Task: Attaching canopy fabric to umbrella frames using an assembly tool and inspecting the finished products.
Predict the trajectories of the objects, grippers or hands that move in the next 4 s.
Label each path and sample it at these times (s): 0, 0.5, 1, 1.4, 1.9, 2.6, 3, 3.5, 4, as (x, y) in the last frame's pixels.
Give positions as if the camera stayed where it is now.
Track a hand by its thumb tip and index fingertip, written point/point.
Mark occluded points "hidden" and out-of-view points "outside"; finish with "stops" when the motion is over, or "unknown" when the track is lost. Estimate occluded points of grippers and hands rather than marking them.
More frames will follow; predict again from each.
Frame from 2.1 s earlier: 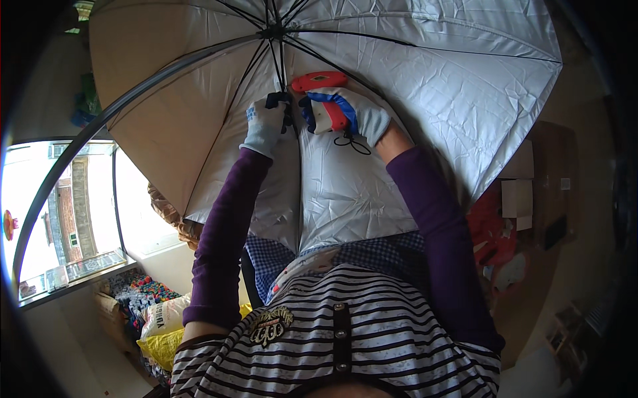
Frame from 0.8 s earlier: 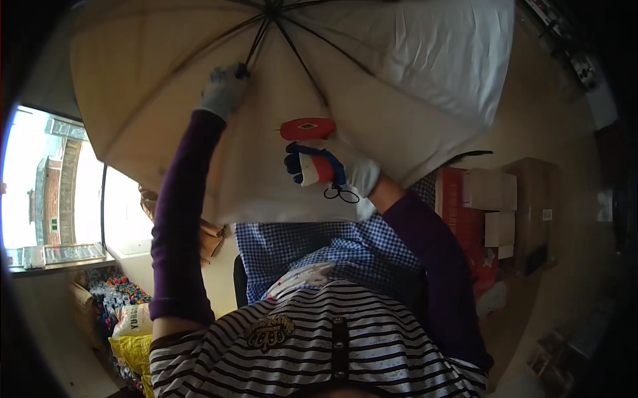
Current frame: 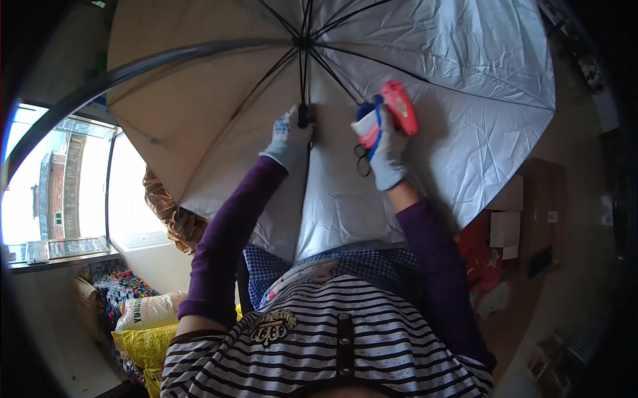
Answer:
open umbrella with silver lining: (319, 101) (325, 111) (320, 109) (320, 110) (317, 112) stops
red tagging gun with gold label: (391, 115) (358, 125) (331, 121) (331, 124) (341, 119) stops
right hand: (381, 105)/(380, 101) (346, 124)/(347, 115) (322, 120)/(322, 118) (323, 121)/(322, 122) (339, 115)/(325, 117) (342, 124)/(333, 111) (341, 123)/(332, 112) (338, 119)/(329, 116) (336, 117)/(325, 118)

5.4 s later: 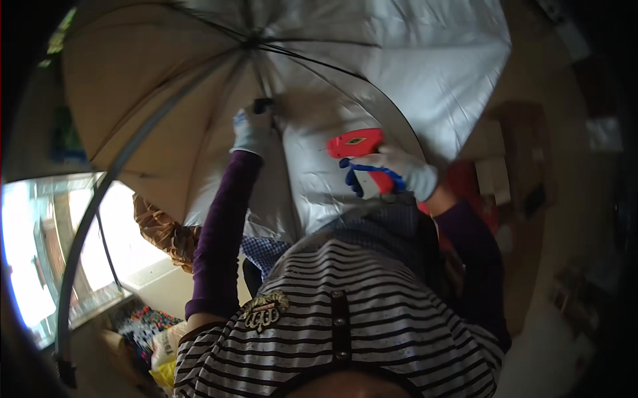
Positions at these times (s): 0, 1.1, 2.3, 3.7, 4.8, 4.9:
open umbrella with silver lining: (271, 98) (277, 92) (268, 106) (280, 111) stops
red tagging gun with gold label: (362, 154) hidden (431, 209) stops
red tagging gun with white label: hidden hidden (506, 214) (312, 147) stops
small black clip tool: (262, 104) (262, 123) (272, 122) (275, 110) stops
left hand: (264, 107)/(264, 107) (274, 127)/(272, 125) (284, 124)/(278, 122) (286, 122)/(284, 128) (284, 116)/(288, 122) (283, 117)/(288, 123)
right hand: (356, 161)/(347, 150) (454, 187)/(476, 190) (504, 207)/(501, 200) (303, 150)/(302, 151) (308, 144)/(302, 149) (307, 144)/(299, 151)

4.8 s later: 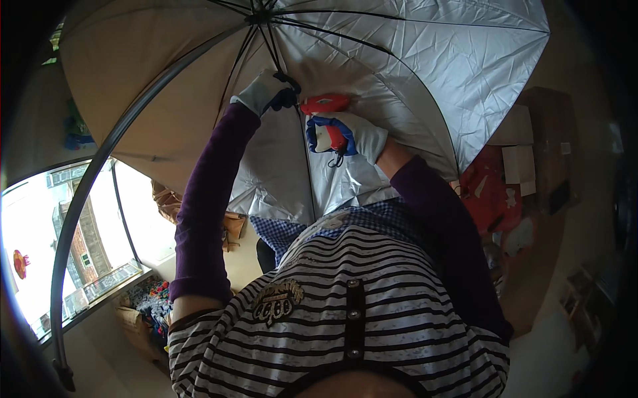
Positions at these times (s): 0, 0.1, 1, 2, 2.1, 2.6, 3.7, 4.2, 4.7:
open umbrella with silver lining: (287, 80) (285, 81) (287, 80) (290, 81) (287, 84) (284, 81) (263, 64) (286, 67) (285, 71)
red tagging gun with white label: (327, 115) (324, 116) (326, 116) (319, 122) (319, 122) (323, 119) (309, 90) (337, 96) (315, 116)
left hand: (292, 85)/(297, 92) (291, 87)/(297, 93) (293, 87)/(296, 90) (288, 99)/(287, 102) (285, 100)/(285, 104) (284, 100)/(284, 102) (210, 75)/(199, 75) (286, 77)/(277, 78) (285, 77)/(285, 81)
right hand: (318, 116)/(312, 121) (317, 116)/(308, 123) (317, 116)/(309, 121) (307, 128)/(307, 128) (310, 121)/(304, 123) (311, 117)/(304, 122) (299, 100)/(298, 93) (327, 103)/(330, 106) (302, 120)/(306, 125)

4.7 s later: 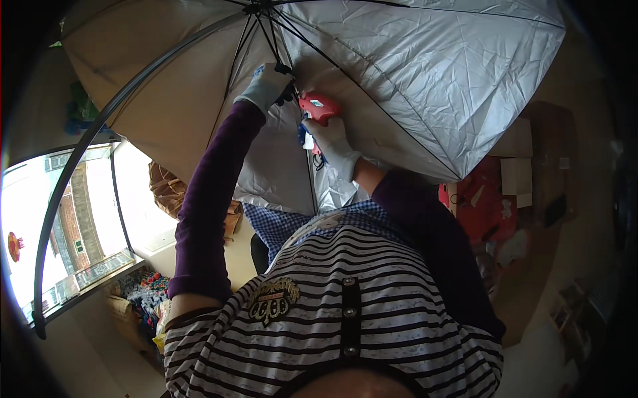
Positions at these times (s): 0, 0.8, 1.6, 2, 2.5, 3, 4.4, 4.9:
open umbrella with silver lining: (291, 70) (294, 67) (287, 56) (282, 62) (286, 69) (286, 69) (280, 49) (298, 68)
red tagging gun with white label: (317, 116) (325, 111) (324, 104) (335, 97) (330, 105) (323, 108) (320, 93) (332, 99)
small black clip tool: (283, 69) (284, 67) (266, 62) (246, 70) (284, 67) (282, 67) (253, 52) (270, 83)
left hand: (290, 75)/(290, 79) (291, 77)/(297, 78) (271, 69)/(277, 70) (252, 65)/(225, 57) (296, 68)/(298, 79) (294, 72)/(295, 77) (262, 59)/(263, 65) (273, 82)/(256, 78)
right hand: (304, 119)/(307, 124) (316, 108)/(310, 107) (310, 107)/(305, 109) (319, 98)/(320, 96) (320, 109)/(321, 108) (311, 114)/(313, 115) (310, 104)/(304, 106) (322, 105)/(322, 99)

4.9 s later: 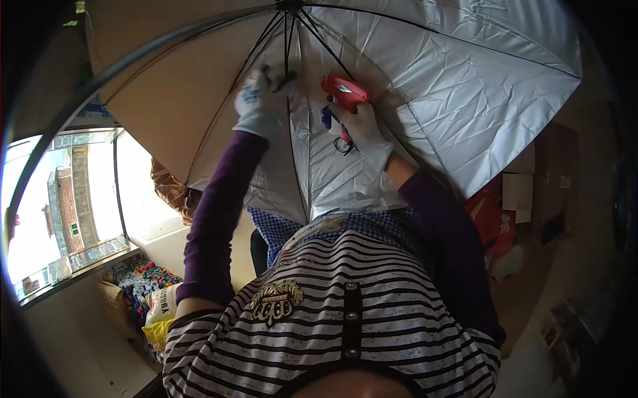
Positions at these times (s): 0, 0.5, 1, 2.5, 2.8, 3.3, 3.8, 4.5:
open umbrella with silver lining: (311, 68) (318, 72) (319, 73) (313, 69) (318, 72) (317, 71) (316, 73) (302, 56)
red tagging gun with white label: (343, 102) (332, 120) (332, 122) (340, 108) (337, 115) (329, 122) (335, 122) (336, 103)
small black clip tool: (282, 81) (302, 75) (302, 73) (291, 82) (299, 76) stops
left hand: (285, 79)/(268, 74) (310, 83)/(309, 85) (310, 80)/(310, 86) (297, 82)/(288, 82) (310, 81)/(311, 88) (310, 78)/(309, 85) (306, 81)/(310, 86) (239, 60)/(236, 56)
right hand: (333, 107)/(332, 101) (321, 125)/(324, 129) (320, 126)/(324, 127) (330, 112)/(329, 110) (324, 121)/(327, 124) (317, 126)/(320, 134) (325, 120)/(323, 120) (322, 109)/(325, 100)

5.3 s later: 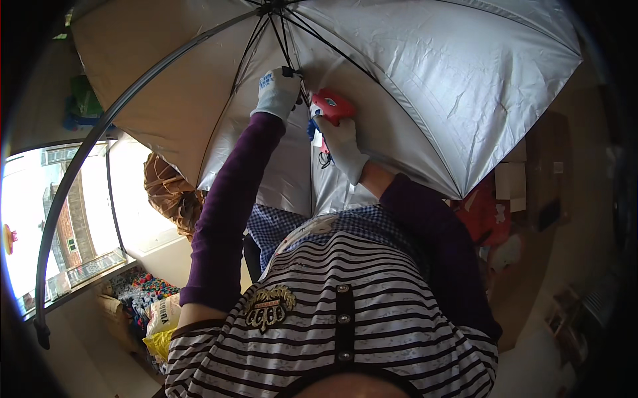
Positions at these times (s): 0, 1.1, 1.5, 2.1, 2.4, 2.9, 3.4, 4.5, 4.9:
open umbrella with silver lining: (302, 70) (306, 67) (291, 49) (296, 71) (307, 67) (310, 72) (310, 71) (294, 78) (301, 78)
red tagging gun with white label: (331, 114) (333, 112) (327, 102) (325, 109) (328, 110) (330, 119) (336, 115) (335, 105) (323, 119)
small black clip tool: (288, 72) (293, 68) (260, 50) (277, 78) (287, 69) (293, 70) (293, 69) (282, 82) (280, 75)
left hand: (298, 73)/(297, 83) (302, 76)/(310, 77) (267, 55)/(269, 61) (286, 83)/(273, 79) (299, 72)/(298, 82) (300, 72)/(301, 85) (305, 73)/(305, 85) (286, 85)/(266, 81) (295, 82)/(290, 90)
right hand: (319, 118)/(321, 124) (314, 136)/(314, 118) (310, 114)/(310, 107) (313, 111)/(316, 114) (314, 114)/(317, 118) (315, 121)/(318, 126) (326, 115)/(323, 115) (322, 110)/(323, 111) (310, 124)/(313, 126)

